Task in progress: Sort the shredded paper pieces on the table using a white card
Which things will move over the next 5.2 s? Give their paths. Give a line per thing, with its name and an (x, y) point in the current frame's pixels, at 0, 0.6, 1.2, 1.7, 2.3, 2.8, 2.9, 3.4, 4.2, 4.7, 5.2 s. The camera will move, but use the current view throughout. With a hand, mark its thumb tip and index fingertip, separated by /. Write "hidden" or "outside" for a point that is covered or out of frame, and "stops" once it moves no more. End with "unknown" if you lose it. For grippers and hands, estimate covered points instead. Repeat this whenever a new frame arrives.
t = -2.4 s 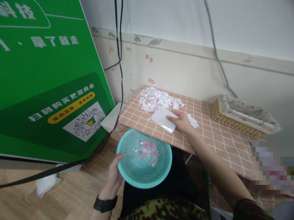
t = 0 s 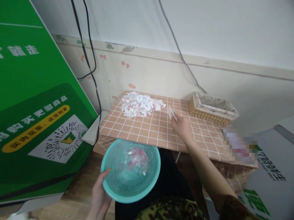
teal plastic colander: (130, 170) (134, 173) (140, 172) (145, 170) stops
white card: (172, 115) (175, 110) (171, 115) (163, 110) (157, 107) (160, 109) (160, 109) (160, 111) (158, 112) (156, 125) (161, 122)
left hand: (111, 169)/(112, 167) (114, 171)/(115, 169) (120, 170)/(122, 168) (125, 169)/(128, 167) (128, 166)/(130, 165) (128, 166)/(131, 164) (128, 166)/(131, 164) (128, 166)/(131, 164) (128, 166)/(131, 164) (128, 167)/(132, 165) (128, 167)/(130, 167)
right hand: (173, 118)/(172, 113) (180, 112)/(177, 110) (175, 111)/(173, 108) (164, 108)/(162, 107) (159, 105)/(156, 103) (161, 106)/(158, 105) (161, 107)/(158, 106) (161, 108)/(157, 107) (159, 109)/(156, 109) (163, 131)/(160, 124) (168, 132)/(162, 123)

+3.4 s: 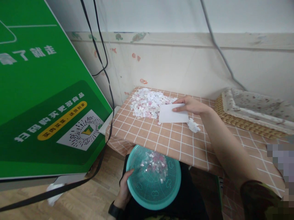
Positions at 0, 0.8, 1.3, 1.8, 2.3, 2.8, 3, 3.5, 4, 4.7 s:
white card: (174, 114) (170, 116) (167, 131) (174, 128) (163, 124) (182, 121) (167, 118) (163, 117) (160, 117) (160, 121)
right hand: (175, 110)/(171, 108) (172, 112)/(168, 111) (176, 140)/(172, 131) (181, 141)/(175, 129) (167, 136)/(161, 126) (186, 123)/(184, 115) (172, 119)/(168, 112) (168, 118)/(163, 113) (166, 118)/(161, 115) (166, 123)/(160, 119)

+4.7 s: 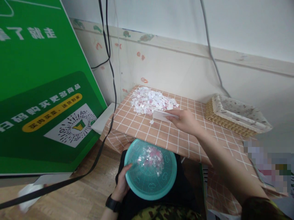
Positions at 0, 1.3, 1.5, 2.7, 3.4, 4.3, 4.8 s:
teal plastic colander: (151, 168) (151, 168) (151, 169) (151, 169) (145, 169) stops
white card: (164, 116) (150, 129) (146, 126) (186, 121) (163, 114) (162, 114) (159, 115)
left hand: (132, 164)/(135, 162) (133, 165)/(135, 164) (133, 164)/(136, 163) (133, 164)/(136, 162) (126, 163)/(127, 163) stops
right hand: (169, 118)/(164, 115) (156, 142)/(149, 132) (151, 138)/(146, 129) (188, 124)/(186, 118) (169, 116)/(165, 112) (166, 113)/(163, 112) (164, 114)/(160, 113)

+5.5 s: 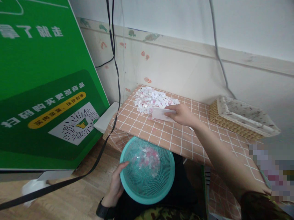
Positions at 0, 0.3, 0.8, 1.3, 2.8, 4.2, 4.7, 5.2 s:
white card: (164, 114) (165, 114) (179, 119) (163, 123) (200, 119) (163, 115) (167, 120) (171, 124)
right hand: (168, 114)/(163, 112) (170, 113)/(165, 111) (185, 117)/(180, 114) (171, 131)/(164, 123) (204, 123)/(202, 118) (167, 115)/(165, 115) (171, 119)/(168, 117) (175, 126)/(171, 123)

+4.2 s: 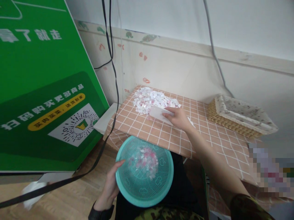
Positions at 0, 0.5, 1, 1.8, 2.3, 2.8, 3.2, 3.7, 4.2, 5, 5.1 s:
teal plastic colander: (144, 171) (145, 170) (147, 169) (146, 169) (146, 168) (143, 167) (139, 165) stops
white card: (161, 115) (165, 119) (169, 123) (166, 132) (160, 139) (161, 126) (153, 125) (150, 123) (145, 141) (154, 118) (153, 116)
left hand: (125, 162)/(126, 162) (125, 162)/(127, 161) (127, 164)/(129, 161) (125, 162)/(128, 160) (124, 160)/(127, 158) (121, 160)/(125, 158) (117, 159)/(120, 157) stops
right hand: (165, 114)/(163, 115) (169, 118)/(166, 117) (173, 126)/(169, 122) (174, 135)/(168, 130) (168, 144)/(160, 139) (166, 129)/(162, 126) (160, 126)/(155, 125) (156, 127)/(152, 123) (154, 144)/(146, 140) (160, 119)/(157, 117) (160, 119)/(156, 116)

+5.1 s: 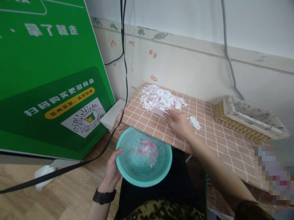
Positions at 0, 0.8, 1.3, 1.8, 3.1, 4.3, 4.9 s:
teal plastic colander: (144, 157) (144, 157) (144, 157) (144, 157) (144, 157) (154, 164) (154, 164)
white card: (161, 112) (162, 112) (162, 111) (159, 114) (151, 140) (176, 108) (179, 108)
left hand: (123, 149)/(126, 148) (123, 149)/(126, 148) (124, 149)/(126, 149) (123, 149)/(126, 148) (123, 149)/(126, 149) (136, 154)/(138, 154) (137, 155)/(139, 154)
right hand: (167, 115)/(164, 112) (168, 114)/(164, 111) (168, 113)/(164, 111) (165, 115)/(162, 113) (164, 147)/(155, 140) (181, 108)/(178, 103) (182, 107)/(179, 102)

